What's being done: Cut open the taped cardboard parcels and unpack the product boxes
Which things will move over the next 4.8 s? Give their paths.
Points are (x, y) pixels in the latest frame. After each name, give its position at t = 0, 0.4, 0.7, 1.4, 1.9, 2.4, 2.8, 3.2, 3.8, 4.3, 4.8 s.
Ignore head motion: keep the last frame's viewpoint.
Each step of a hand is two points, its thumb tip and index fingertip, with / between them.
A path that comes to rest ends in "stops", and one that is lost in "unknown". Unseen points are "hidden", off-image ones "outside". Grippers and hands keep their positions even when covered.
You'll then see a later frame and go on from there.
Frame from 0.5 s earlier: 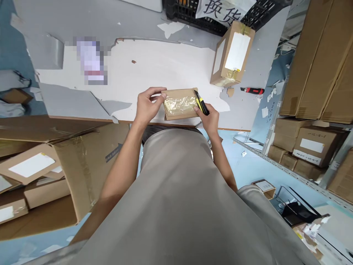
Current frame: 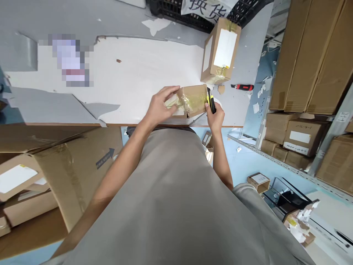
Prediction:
taped oblong cardboard parcel: (185, 102) (172, 103) (161, 105) (167, 105) (167, 105) (167, 105) (167, 105) (167, 103) (169, 105) (165, 107) (159, 102)
yellow and black utility knife: (211, 102) (203, 100) (192, 102) (195, 110) (193, 109) (194, 114) (203, 114) (198, 110) (199, 111) (197, 111) (188, 113)
left hand: (184, 106)/(181, 88) (185, 120)/(179, 83) (184, 120)/(180, 90) (188, 112)/(186, 97) (187, 113)/(186, 97) (188, 114)/(186, 96) (187, 111)/(186, 95) (186, 103)/(188, 94) (188, 103)/(189, 96) (186, 115)/(184, 104) (182, 114)/(183, 109)
right hand: (207, 100)/(207, 105) (200, 100)/(197, 105) (190, 102)/(187, 103) (191, 113)/(193, 104) (189, 114)/(192, 103) (189, 119)/(191, 109) (200, 116)/(198, 109) (192, 110)/(194, 104) (192, 108)/(192, 112) (190, 107)/(191, 112) (182, 108)/(182, 114)

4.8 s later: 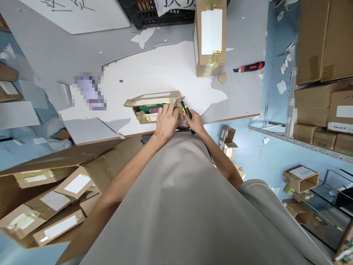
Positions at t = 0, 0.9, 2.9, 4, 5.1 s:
taped oblong cardboard parcel: (156, 108) (153, 103) (160, 110) (144, 106) (147, 108)
yellow and black utility knife: (186, 113) (188, 107) (203, 99) (203, 99) (179, 107)
left hand: (180, 115)/(182, 109) (181, 112)/(180, 92) (148, 115)/(140, 102) (136, 111)/(133, 117) (168, 112)/(166, 102)

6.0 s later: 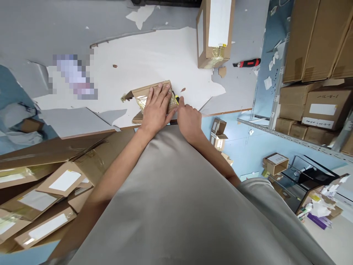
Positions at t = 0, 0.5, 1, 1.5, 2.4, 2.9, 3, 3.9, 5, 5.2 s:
taped oblong cardboard parcel: (152, 102) (150, 98) (152, 94) (158, 94) (146, 88) (159, 93) (158, 92) (142, 97) (137, 98) (140, 100)
yellow and black utility knife: (178, 100) (180, 108) (205, 92) (202, 94) stops
left hand: (180, 110)/(176, 92) (176, 109)/(173, 90) (173, 109)/(167, 89) (168, 112)/(163, 93) unknown
right hand: (173, 103)/(172, 94) (182, 116)/(182, 113) (202, 98)/(207, 90) (168, 115)/(166, 96) (163, 93)/(169, 78) (192, 80)/(196, 75) (193, 82)/(196, 78) (171, 87)/(169, 80) (179, 90)/(174, 86) (168, 94)/(167, 92)

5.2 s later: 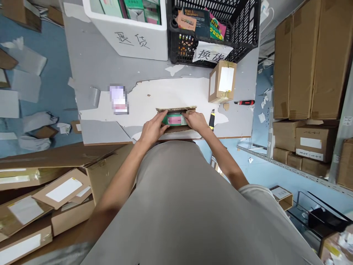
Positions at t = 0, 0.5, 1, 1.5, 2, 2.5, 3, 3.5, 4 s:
taped oblong cardboard parcel: (176, 120) (177, 118) (175, 119) (174, 119) (168, 128) stops
green and pink product box: (175, 119) (175, 119) (176, 120) (175, 119) (167, 103) (153, 102) (149, 113) (178, 122) (194, 116)
left hand: (168, 126)/(168, 111) (172, 131)/(163, 103) (172, 132)/(162, 103) (171, 132)/(159, 101) (167, 124)/(170, 111) (159, 125)/(162, 113) (163, 132)/(152, 115) (172, 139)/(173, 126) (193, 133)/(181, 121)
right hand: (187, 118)/(185, 117) (197, 119)/(199, 113) (174, 121)/(172, 118) (179, 122)/(172, 111) (174, 104)/(182, 87) (163, 101)/(172, 90) (147, 101)/(165, 79) (184, 107)/(190, 90) (196, 104)/(204, 82)

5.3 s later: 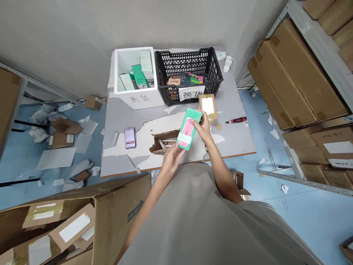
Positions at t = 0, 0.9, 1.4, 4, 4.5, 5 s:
taped oblong cardboard parcel: (165, 142) (165, 142) (165, 142) hidden (191, 185) outside
green and pink product box: (189, 129) (184, 130) (183, 138) (131, 66) stops
left hand: (180, 144)/(179, 143) (177, 133)/(177, 132) (175, 129)/(176, 130) unknown
right hand: (190, 119)/(195, 111) (178, 139)/(181, 130) (177, 146)/(173, 140) unknown

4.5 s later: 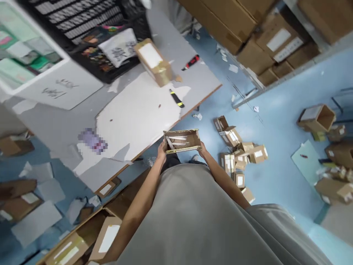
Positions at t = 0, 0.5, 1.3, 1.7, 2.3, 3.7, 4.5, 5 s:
taped oblong cardboard parcel: (182, 140) (246, 166) (263, 169) hidden hidden hidden hidden hidden
flat cardboard parcel with white label: (109, 239) (109, 239) (109, 239) (109, 239) (109, 239) (109, 239) (109, 246) (103, 262)
right hand: (192, 140)/(194, 142) (252, 176)/(247, 175) (219, 147)/(218, 147) (191, 112)/(191, 113) (149, 115)/(152, 117) (132, 241)/(132, 237) (122, 250)/(96, 251) outside/(78, 248)

